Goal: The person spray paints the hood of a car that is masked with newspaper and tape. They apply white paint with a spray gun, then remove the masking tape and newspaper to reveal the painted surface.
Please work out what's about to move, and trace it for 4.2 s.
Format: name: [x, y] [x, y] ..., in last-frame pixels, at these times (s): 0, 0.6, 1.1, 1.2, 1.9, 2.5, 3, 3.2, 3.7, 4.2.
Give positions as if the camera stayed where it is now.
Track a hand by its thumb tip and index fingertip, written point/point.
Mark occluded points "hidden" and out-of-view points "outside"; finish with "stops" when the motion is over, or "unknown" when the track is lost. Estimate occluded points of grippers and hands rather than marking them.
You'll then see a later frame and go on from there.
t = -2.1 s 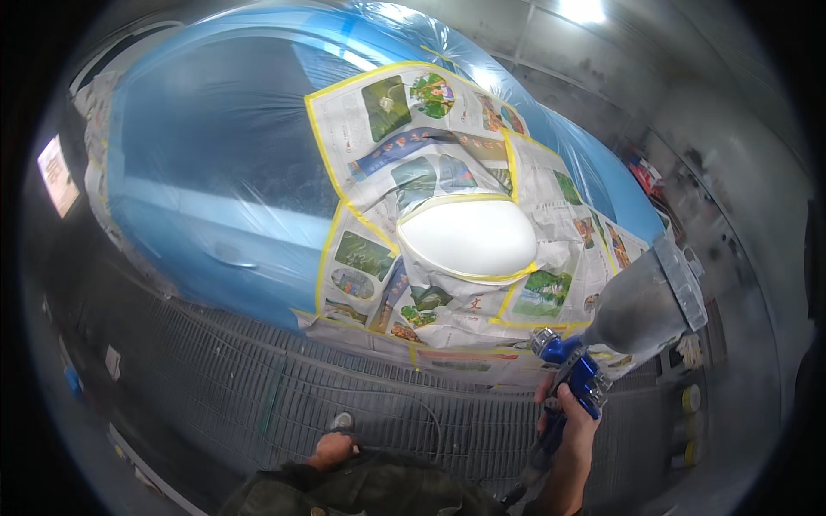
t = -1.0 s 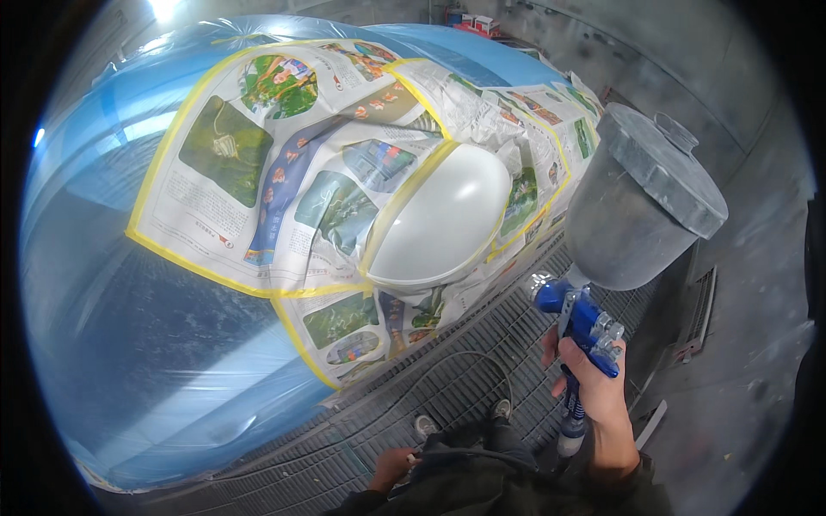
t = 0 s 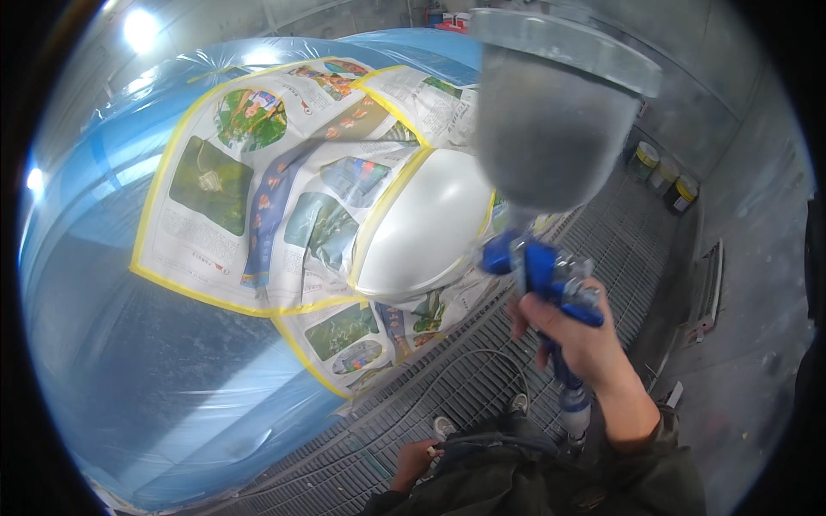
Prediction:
blue spray gun with gray paint cup: [529, 213] [498, 193] [586, 235] [578, 251] [670, 259] [659, 202] [660, 164] [681, 168] [672, 141] [653, 142]
gray air hose: [488, 439] [496, 442] [483, 449] [487, 450] hidden hidden hidden hidden [651, 236] [640, 230]
left hand: [444, 451]/[439, 445] [445, 451]/[444, 445] [438, 473]/[434, 468] [440, 478]/[435, 473] [486, 445]/[482, 442] [561, 315]/[557, 318] [596, 268]/[591, 270] [618, 264]/[612, 266] [641, 245]/[636, 248] [630, 241]/[628, 242]
right hand: [520, 303]/[514, 300] [525, 287]/[505, 287] [582, 293]/[569, 291] [580, 307]/[565, 307] [673, 290]/[653, 281] [671, 239]/[682, 206] [674, 192]/[673, 169] [684, 180]/[681, 175] [675, 149]/[670, 150] [658, 151]/[647, 149]

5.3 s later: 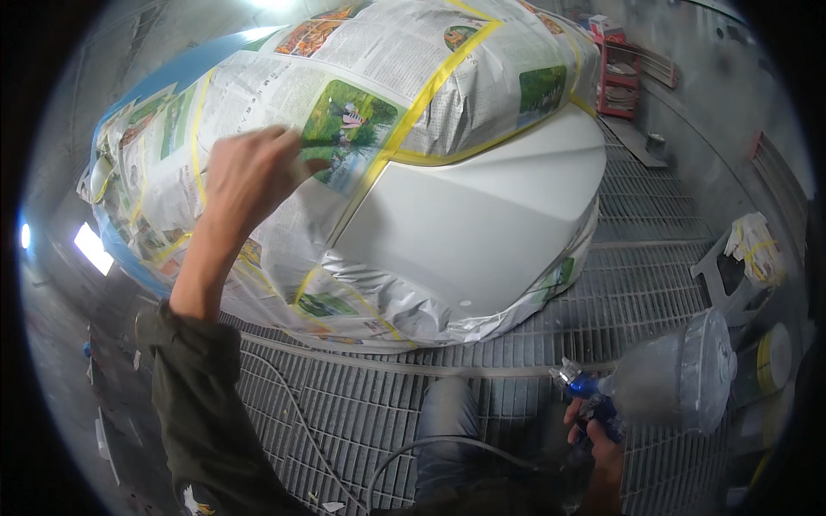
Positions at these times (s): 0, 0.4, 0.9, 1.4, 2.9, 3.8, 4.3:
blue spray gun with gray paint cup: [619, 387] [632, 385] [633, 384] [633, 383] [602, 402] [590, 404] [630, 373]
gray air hose: [445, 440] [449, 434] [455, 430] [463, 431] [465, 444] [457, 448] [438, 418]
small crumpled off-white cloth: hidden [383, 140] [401, 90] [396, 43] [389, 465] [379, 460] [353, 436]
left hand: [325, 164]/[283, 161] [379, 139]/[359, 132] [419, 115]/[386, 96] [436, 70]/[387, 68] [393, 470]/[388, 462] [380, 460]/[377, 451] [355, 434]/[350, 431]
right hand: [586, 426]/[589, 385] [606, 420]/[587, 402] [604, 416]/[589, 398] [602, 419]/[606, 377] [569, 438]/[566, 424] [561, 434]/[557, 423] [594, 395]/[591, 384]

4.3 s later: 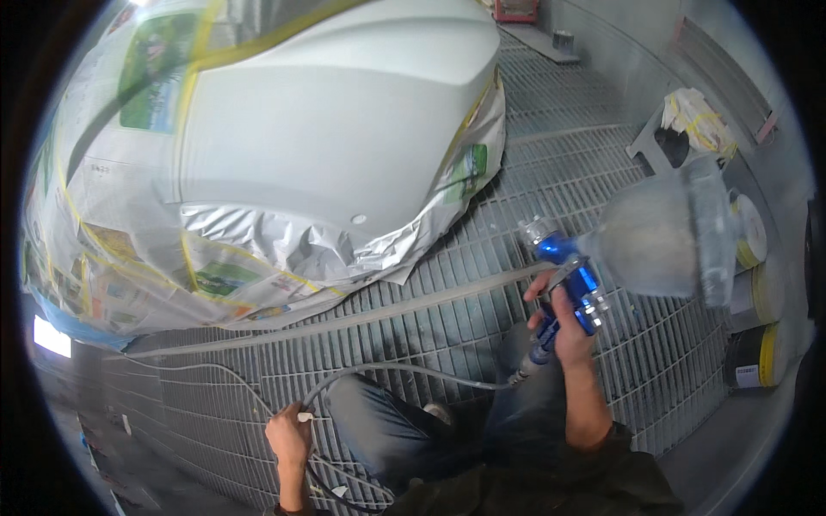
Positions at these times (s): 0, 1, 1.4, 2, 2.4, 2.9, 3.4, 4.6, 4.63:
blue spray gun with gray paint cup: [594, 252] [514, 283] [480, 287] [509, 278] [517, 261] [496, 259] [493, 228] [326, 158] [317, 169]
gray air hose: [387, 366] [387, 374] [376, 379] [380, 370] [383, 371] [369, 373] [365, 374] [351, 372] [351, 373]
small crumpled off-white cloth: [305, 417] [319, 422] [321, 425] [328, 422] [326, 425] [315, 431] [305, 430] [294, 428] [295, 429]
left hand: [305, 413]/[299, 412] [324, 415]/[316, 417] [323, 421]/[315, 419] [335, 415]/[322, 415] [330, 418]/[318, 415] [321, 424]/[309, 420] [309, 424]/[300, 423] [299, 425]/[291, 420] [299, 426]/[291, 420]
right hand: [555, 290]/[547, 277] [478, 315]/[474, 304] [456, 322]/[452, 312] [473, 306]/[469, 300] [483, 300]/[480, 292] [461, 299]/[453, 289] [454, 286]/[445, 275] [320, 285]/[319, 259] [313, 287]/[313, 259]

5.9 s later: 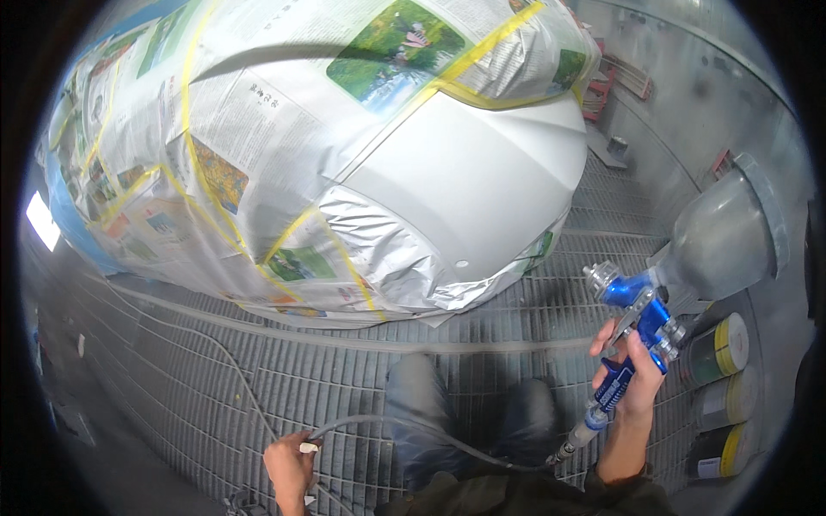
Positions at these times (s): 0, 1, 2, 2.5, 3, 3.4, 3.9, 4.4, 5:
blue spray gun with gray paint cup: [669, 277] [621, 315] [607, 320] [601, 318] [617, 322] [621, 326] [630, 346] [651, 328] [648, 335]
gray air hose: [400, 421] [386, 431] [390, 423] [395, 418] [399, 418] [395, 418] [392, 414] [391, 417] [400, 415]
small crumpled off-white cloth: [308, 448] [308, 459] [324, 456] [322, 450] [326, 450] [326, 452] [342, 444] [358, 442] [361, 443]
left hand: [316, 449]/[311, 439] [314, 461]/[310, 448] [331, 454]/[320, 447] [331, 450]/[319, 444] [333, 451]/[320, 443] [333, 453]/[322, 444] [342, 451]/[336, 443] [355, 448]/[350, 445] [358, 449]/[354, 444]
right hand: [636, 329]/[615, 317] [597, 364]/[583, 353] [581, 371]/[570, 366] [575, 373]/[565, 367] [590, 370]/[580, 366] [594, 372]/[585, 361] [592, 398]/[572, 389] [604, 377]/[585, 380] [600, 381]/[582, 383]

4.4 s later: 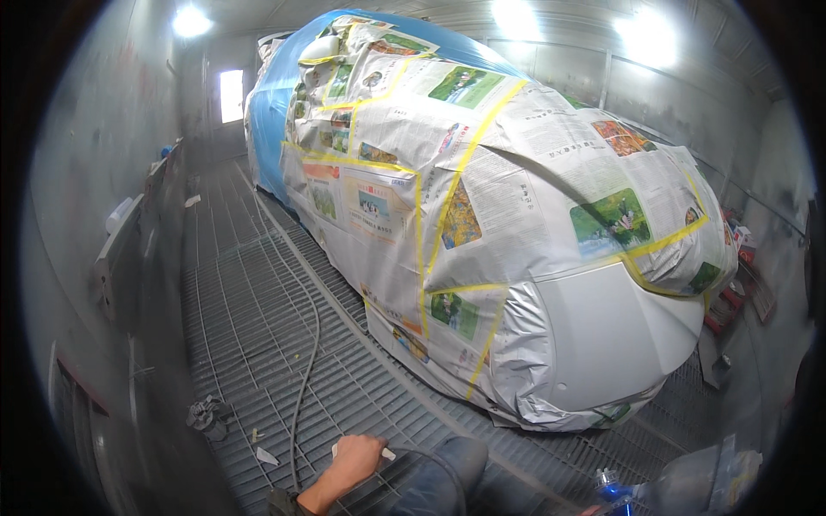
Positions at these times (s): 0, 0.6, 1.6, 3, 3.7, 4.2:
blue spray gun with gray paint cup: [658, 493] [653, 494] [654, 491] [637, 504] stops
gray air hose: [429, 455] [435, 460] [435, 459] [450, 470] stops

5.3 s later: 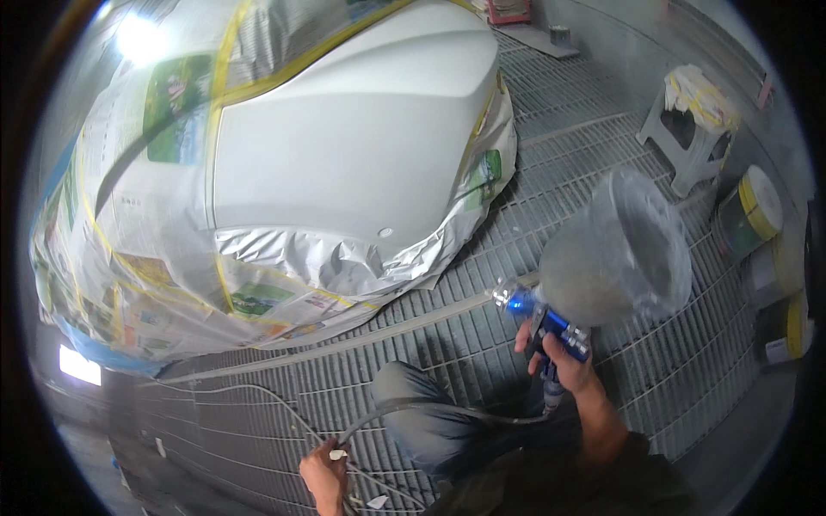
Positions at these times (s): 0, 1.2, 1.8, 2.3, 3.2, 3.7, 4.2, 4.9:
blue spray gun with gray paint cup: [555, 297] [622, 220] [566, 287] [544, 293] [291, 284] [177, 234] [357, 268] [506, 284]
gray air hose: [419, 405] [447, 399] [389, 388] [319, 356] [267, 407] [315, 401] [274, 407] [306, 397]
small crumpled off-white cloth: [337, 454] [403, 455] [338, 428] [253, 377] [203, 438] [259, 442] [209, 460] [227, 450]
left hand: [345, 450]/[334, 442] [398, 449]/[391, 445] [335, 419]/[328, 414] [252, 369]/[245, 360] [204, 425]/[196, 419] [261, 429]/[250, 423] [206, 452]/[198, 445] [227, 448]/[221, 434]
right hand: [549, 334]/[529, 326] [604, 288]/[580, 277] [537, 331]/[525, 317] [500, 337]/[492, 329] [279, 351]/[284, 337] [198, 313]/[233, 295] [334, 333]/[328, 323] [477, 308]/[473, 304]

